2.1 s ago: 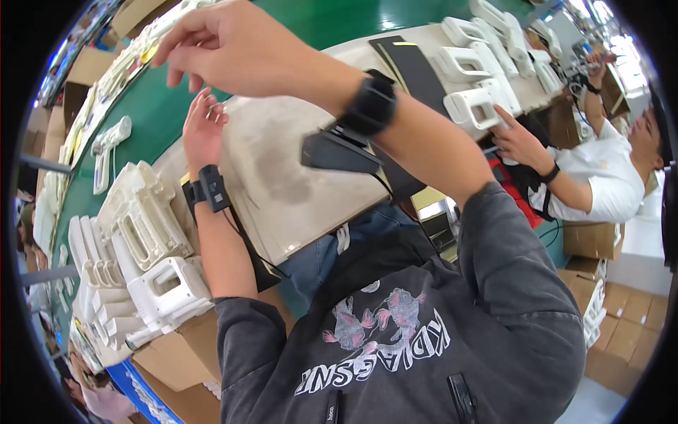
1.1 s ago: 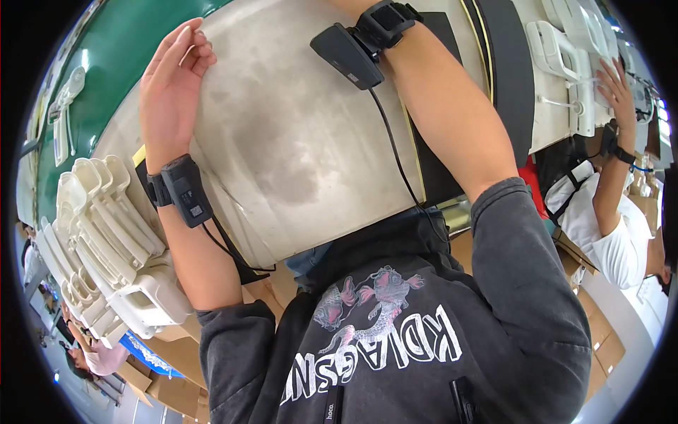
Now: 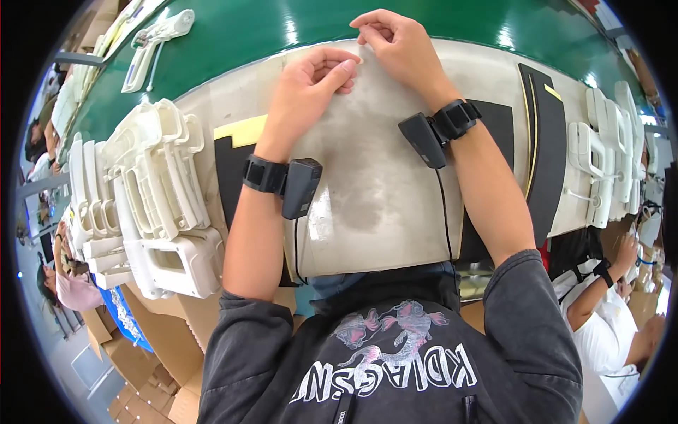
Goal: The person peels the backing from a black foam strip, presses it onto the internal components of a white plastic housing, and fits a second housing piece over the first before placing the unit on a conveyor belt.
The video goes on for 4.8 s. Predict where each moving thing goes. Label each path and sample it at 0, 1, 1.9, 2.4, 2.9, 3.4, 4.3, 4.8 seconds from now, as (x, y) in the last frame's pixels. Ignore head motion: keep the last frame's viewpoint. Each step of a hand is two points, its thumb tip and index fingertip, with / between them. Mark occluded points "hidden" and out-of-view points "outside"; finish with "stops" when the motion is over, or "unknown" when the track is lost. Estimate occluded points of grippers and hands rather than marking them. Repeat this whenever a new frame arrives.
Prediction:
left hand: (351, 62)/(357, 61) (330, 58)/(333, 45) (334, 63)/(334, 48) (340, 64)/(341, 48) (357, 67)/(360, 53) (361, 65)/(357, 49) stops
right hand: (367, 26)/(358, 25) (338, 46)/(345, 43) (336, 47)/(343, 47) (338, 50)/(346, 49) (354, 49)/(356, 46) stops

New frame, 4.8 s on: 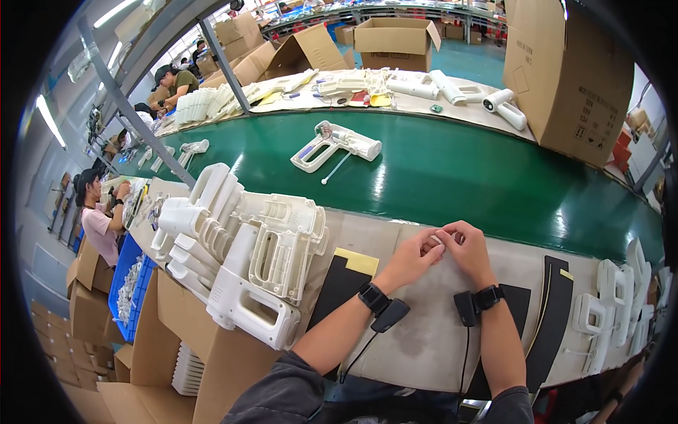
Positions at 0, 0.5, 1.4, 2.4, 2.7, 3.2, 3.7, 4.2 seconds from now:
right hand: (440, 233)/(444, 232) (439, 232)/(444, 231) (449, 226)/(450, 221) (537, 396)/(560, 420) (538, 396)/(566, 395) (566, 399)/(586, 384) (555, 402)/(572, 389) (555, 403)/(566, 393)

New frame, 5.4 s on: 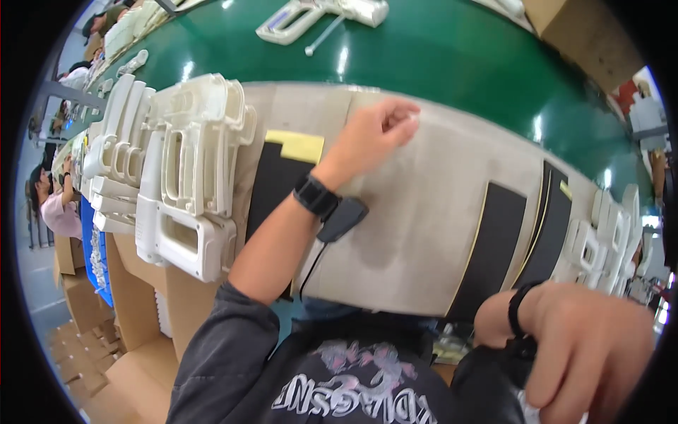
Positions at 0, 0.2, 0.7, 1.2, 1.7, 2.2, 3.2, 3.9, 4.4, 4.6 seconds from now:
white housing half with motor and battery: (323, 12) (323, 12) (323, 12) (342, 4) (433, 16) (395, 187) (393, 181) stops
black foam sheet with exposed yellow backing: (551, 228) (551, 228) (551, 228) (551, 228) (551, 228) (551, 228) (551, 228) (565, 261) (574, 258) (617, 284)
full black foam sheet: (493, 248) (493, 248) (493, 248) (493, 248) (493, 248) (493, 248) (494, 262) (506, 249) (510, 244) (510, 244)
left hand: (413, 126)/(414, 117) (416, 117)/(417, 108) (421, 132)/(422, 121) (422, 124)/(424, 124) (369, 74)/(381, 80) (334, 61)/(351, 64) (337, 65)/(350, 68) (340, 67)/(353, 67) (336, 58)/(349, 60) (346, 62)/(364, 71)

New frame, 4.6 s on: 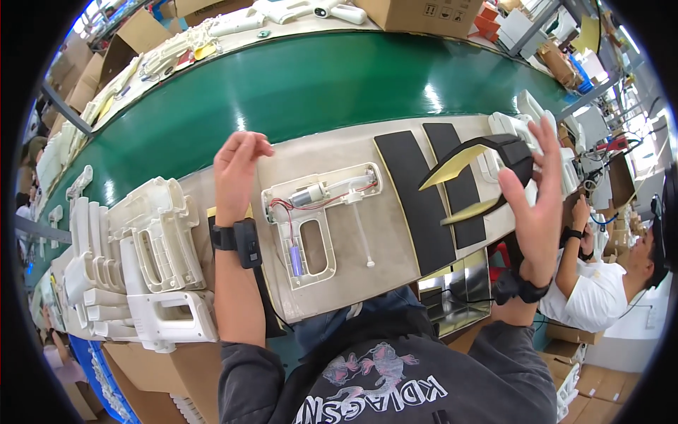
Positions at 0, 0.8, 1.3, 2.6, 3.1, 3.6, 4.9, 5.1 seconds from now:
black foam sheet with exposed yellow backing: (498, 159) (306, 195) (351, 243) (354, 307) (353, 305) (349, 272) (318, 244) (308, 241)
small black foam pad: hidden (276, 84) (342, 168) (338, 177) (313, 191) stops
small black foam pad: hidden hidden hidden hidden hidden hidden (379, 190) (386, 167)
left hand: (242, 135)/(256, 136) (299, 194)/(287, 122) (346, 205)/(347, 175) (376, 282)/(387, 265) (376, 282)/(397, 263) (370, 246)/(373, 232) (332, 177)/(342, 169) (307, 176)/(321, 165)
right hand: (506, 169)/(543, 118) (358, 282)/(362, 197) (414, 253)/(410, 238) (345, 190)/(337, 170) (321, 203)/(308, 185) (356, 164)/(348, 153) (388, 198)/(381, 185) (395, 169)/(381, 160)

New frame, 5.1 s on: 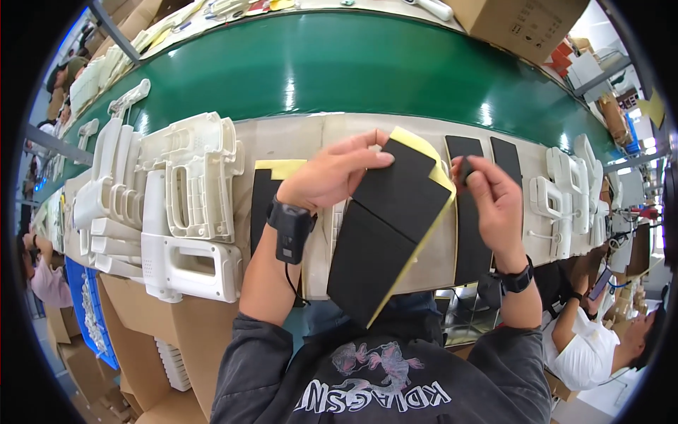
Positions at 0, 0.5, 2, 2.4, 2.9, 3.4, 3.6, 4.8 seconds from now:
white housing cover half: (194, 165) (194, 165) (194, 165) (194, 165) (194, 165) (194, 165) (192, 162) (371, 178)
black foam sheet with exposed yellow backing: (387, 223) (265, 218) (471, 222) (501, 205) (511, 199) stops
small black foam pad: (465, 170) (352, 230) (344, 238) (344, 238) (344, 238) (344, 238) (344, 238) hidden
left hand: (384, 154)/(399, 147) (269, 98)/(314, 93) (356, 109)/(383, 117) (369, 106)/(378, 108) (276, 43)/(284, 39) (219, 213)/(164, 191) (222, 187)/(165, 167) (312, 177)/(301, 146)
right hand: (471, 173)/(457, 161) (369, 235)/(348, 218) (507, 231)/(497, 168) (516, 205)/(527, 182) (476, 247)/(471, 229) (435, 266)/(426, 252) (433, 270)/(423, 256) (442, 186)/(440, 144)

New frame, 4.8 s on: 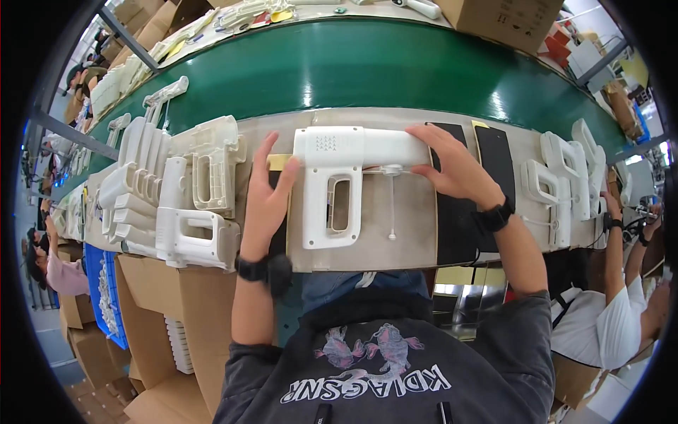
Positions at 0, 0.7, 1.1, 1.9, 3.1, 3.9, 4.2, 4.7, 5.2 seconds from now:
white housing half with motor and battery: (366, 172) (367, 173) (367, 171) (358, 174) (567, 157) (582, 156) (584, 156) hidden hidden
white housing cover half: (347, 161) (352, 165) (353, 163) (352, 165) (575, 154) (587, 154) (589, 155) hidden hidden
left hand: (293, 159)/(287, 137) (329, 165)/(322, 135) (331, 169)/(320, 140) (333, 181)/(324, 143) (341, 167)/(337, 141) (323, 179)/(323, 163) (333, 179)/(334, 162) (291, 204)/(264, 177) (305, 184)/(277, 158)
right hand: (417, 167)/(409, 127) (414, 172)/(405, 137) (411, 169)/(404, 136) (408, 175)/(408, 136) (601, 201)/(595, 193) (595, 183)/(592, 192) (592, 186)/(598, 197) (522, 115)/(505, 103) (398, 87)/(393, 86)

